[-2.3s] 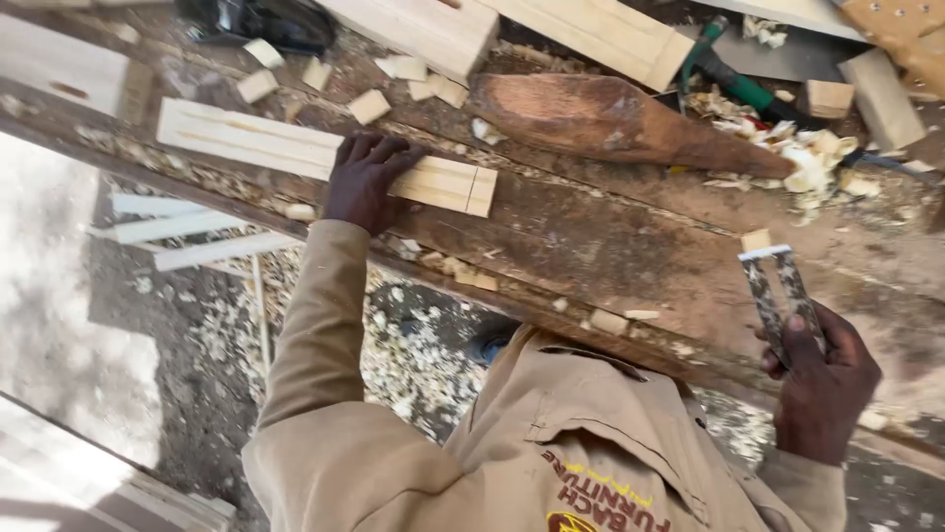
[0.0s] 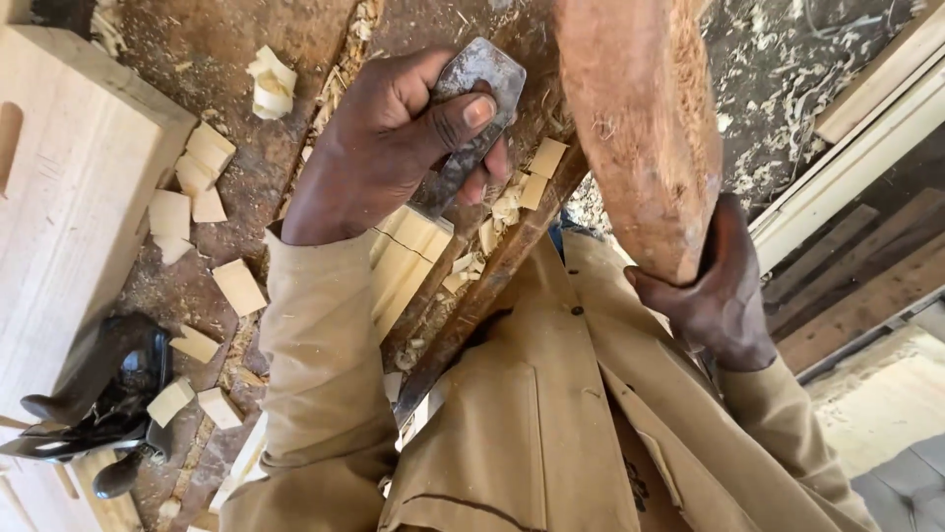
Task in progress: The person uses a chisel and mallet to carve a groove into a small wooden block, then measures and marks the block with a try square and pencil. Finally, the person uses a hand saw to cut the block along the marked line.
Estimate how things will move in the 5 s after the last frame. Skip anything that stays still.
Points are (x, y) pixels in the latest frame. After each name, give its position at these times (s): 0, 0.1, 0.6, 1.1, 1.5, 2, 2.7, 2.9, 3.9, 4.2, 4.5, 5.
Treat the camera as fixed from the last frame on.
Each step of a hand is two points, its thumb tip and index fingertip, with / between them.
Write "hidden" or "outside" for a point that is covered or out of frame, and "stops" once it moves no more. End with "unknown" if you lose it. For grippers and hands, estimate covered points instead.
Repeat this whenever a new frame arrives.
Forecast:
flat slotted metal chisel blade: (467, 126) (463, 121) (436, 159) (428, 184) (442, 137) (490, 167) (488, 202) (491, 190) (380, 135) (416, 163) (416, 162) (429, 165)
brown club-shaped wooden mallet: (647, 133) (675, 129) (609, 133) (697, 139) (696, 163) (754, 173) (633, 191) (801, 231) (711, 171) (681, 160) (693, 146) (697, 142)
left hand: (494, 102)/(485, 119) (491, 105)/(492, 116) (478, 121)/(478, 133) (437, 174)/(448, 188) (446, 116)/(465, 95) (513, 164)/(522, 156) (510, 194)/(513, 196) (512, 197)/(534, 191) (369, 88)/(379, 71) (420, 124)/(434, 139) (425, 124)/(431, 132) (441, 124)/(456, 143)
right hand: (631, 264)/(695, 182) (648, 254)/(710, 187) (625, 296)/(640, 234) (665, 280)/(725, 188) (663, 286)/(720, 208) (696, 283)/(733, 225) (656, 335)/(700, 240) (678, 307)/(715, 262) (660, 308)/(711, 237) (640, 306)/(676, 244) (642, 301)/(671, 264) (650, 298)/(680, 262)

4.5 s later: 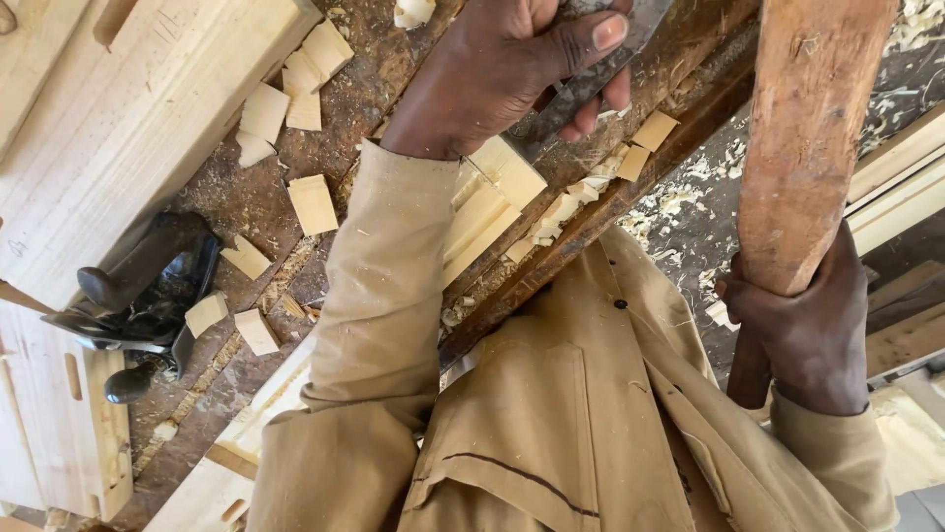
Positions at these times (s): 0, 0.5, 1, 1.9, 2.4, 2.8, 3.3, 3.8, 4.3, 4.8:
grooved pale wooden block: (470, 222) (470, 222) (470, 222) (470, 222) (470, 222) (364, 349) (396, 296) (484, 217) stops
flat slotted metal chisel blade: (583, 74) (584, 85) (571, 97) (581, 116) (367, 110) (370, 162) (373, 195) (383, 77) outside (631, 19)
brown club-shaped wooden mallet: (809, 133) (813, 130) (922, 131) outside (809, 87) outside (798, 2) (798, 2) (845, 30) (927, 60)
left hand: (618, 27)/(604, 46) (626, 34)/(615, 68) (591, 82)/(597, 89) (614, 88)/(627, 90) (360, 36)/(351, 32) (489, 289)/(423, 243) (402, 218)/(365, 231) (419, 57)/(430, 78) outside outside/(661, 10)
right hand: (722, 283)/(759, 249) (729, 281)/(767, 249) (768, 303)/(800, 278) (762, 282)/(811, 237) (765, 275)/(840, 208) (704, 147)/(694, 119) (547, 168)/(562, 152) (574, 288)/(587, 284) (814, 90)/(885, 14) (827, 95)/(896, 40)

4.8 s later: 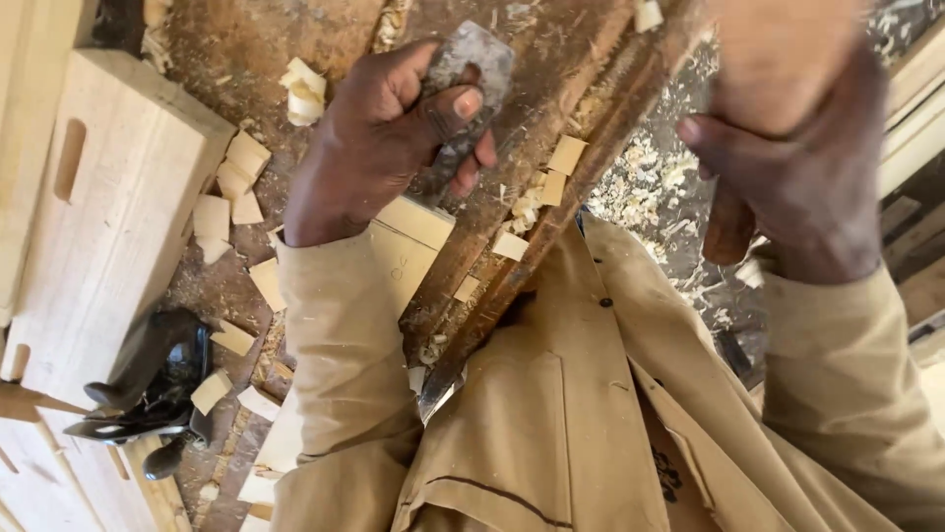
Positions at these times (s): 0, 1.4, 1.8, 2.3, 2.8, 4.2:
flat slotted metal chisel blade: (458, 111) (477, 164) (475, 185) (476, 202) (353, 174) (429, 180)
brown club-shaped wooden mallet: (775, 66) (833, 154) (662, 186) (790, 194) (734, 171) (568, 168)
left hand: (474, 92)/(487, 93) (496, 145)/(507, 144) (493, 163)/(496, 175) (496, 190)/(502, 193) (302, 119)/(351, 131) (450, 125)/(460, 110)
right hand: (692, 114)/(743, 51) (747, 227)/(767, 211) (682, 298)/(687, 293) (714, 238)/(727, 268) (688, 281)/(748, 210) (628, 290)/(652, 218)

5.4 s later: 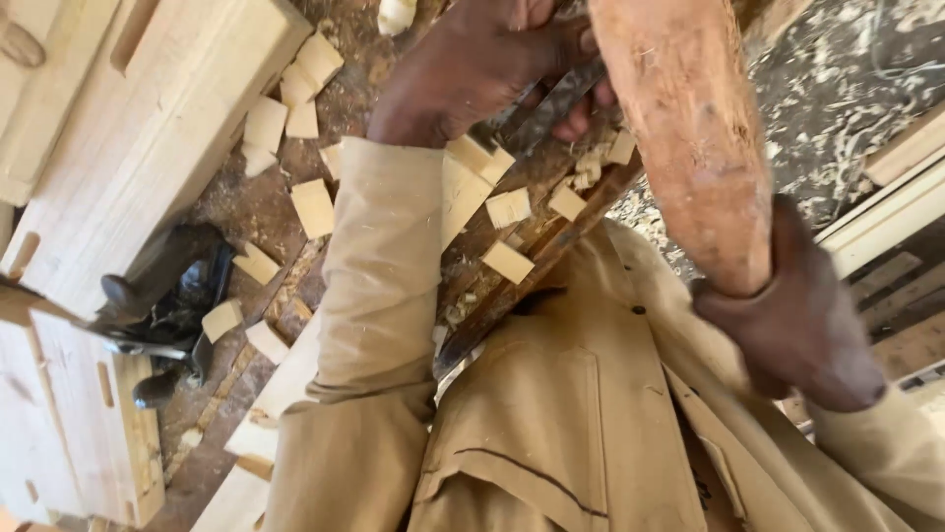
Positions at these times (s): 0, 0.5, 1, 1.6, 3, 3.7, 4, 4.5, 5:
grooved pale wooden block: (459, 199) (459, 199) (459, 199) (459, 199) (426, 286) (466, 221) (514, 220) outside (55, 27)
flat slotted metal chisel blade: (549, 103) (547, 104) (394, 61) (328, 67) hidden hidden (372, 97) stops
brown club-shaped wooden mallet: (694, 140) (739, 107) outside outside stops
left hand: (587, 42)/(602, 48) (557, 111)/(556, 142) (340, 94)/(399, 55) (236, 3)/(210, 6) (442, 280)/(406, 184) (522, 219)/(448, 183) (574, 243)/(505, 190) (110, 8)/outside outside
right hand: (695, 285)/(748, 201) (728, 271)/(799, 200) (683, 56)/outside (441, 136)/(456, 90) outside (638, 142)/(585, 90) (757, 157)/(750, 17) outside outside

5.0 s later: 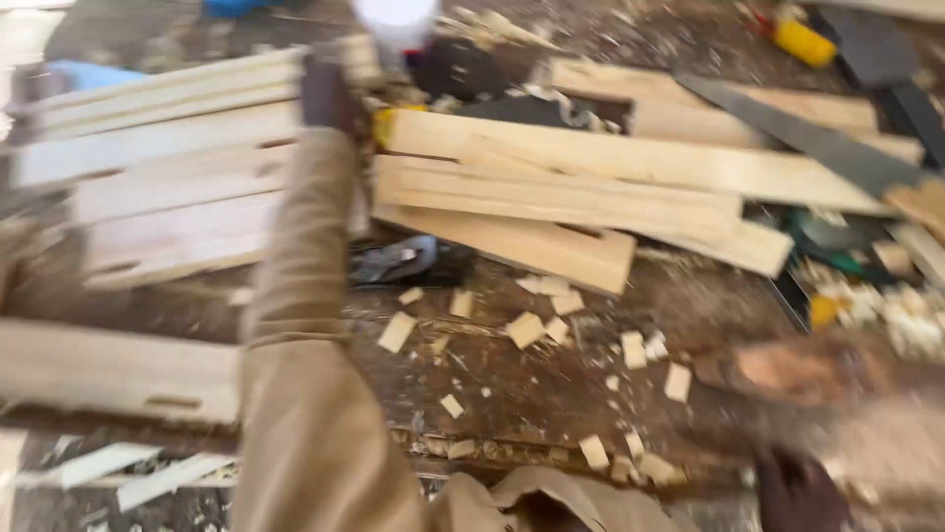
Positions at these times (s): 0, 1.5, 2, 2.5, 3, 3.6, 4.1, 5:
brown club-shaped wooden mallet: (805, 369) (753, 335) (676, 266) stops
pale wooden block with knot: (207, 81) (400, 307) (584, 411) (695, 438) (732, 438) (701, 430) (734, 460) (789, 442)
yellow and black try square: (817, 309) (817, 309) (817, 309) (817, 309) (738, 216) (865, 460) (905, 451) (893, 467)
red pencil: hidden hidden hidden (898, 319) outside outside outside outside
left hand: (338, 88)/(332, 41) (478, 279)/(480, 294) (705, 421)/(717, 405) (854, 443)/(816, 409) (827, 241)/(812, 243) (759, 460)/(775, 404) (794, 460)/(821, 441) (847, 463)/(844, 416)
right hand: (757, 450)/(765, 445) (747, 333)/(744, 336) (903, 326)/(894, 307) (891, 322)/(897, 332) outside outside outside outside

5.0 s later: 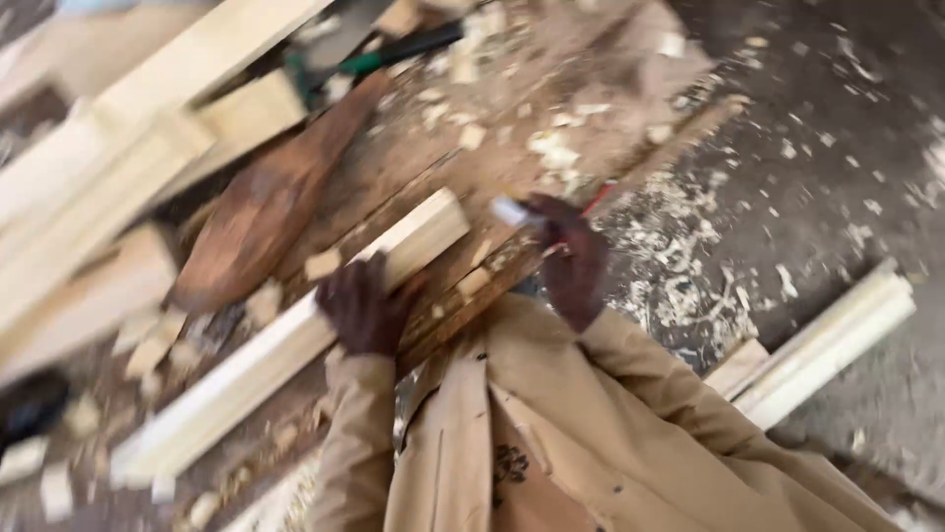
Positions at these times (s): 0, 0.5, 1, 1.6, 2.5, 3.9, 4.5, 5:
pale wooden block with knot: (295, 340) (370, 272) (418, 229) (453, 260) (370, 290) (357, 301) (323, 317) (331, 311)
yellow and black try square: (520, 216) (612, 165) (570, 163) (555, 159) (488, 182) (485, 186) (539, 174) (459, 215)
red pencil: (594, 202) (586, 191) (552, 200) (617, 150) (602, 165) (554, 184) (580, 207) (530, 207)
right hand: (544, 218)/(533, 199) (551, 219)/(563, 191) (549, 224)/(542, 210) (594, 166)/(593, 177) (593, 153)/(575, 146) (566, 211)/(545, 207) (576, 204)/(569, 200) (504, 257)/(513, 206)

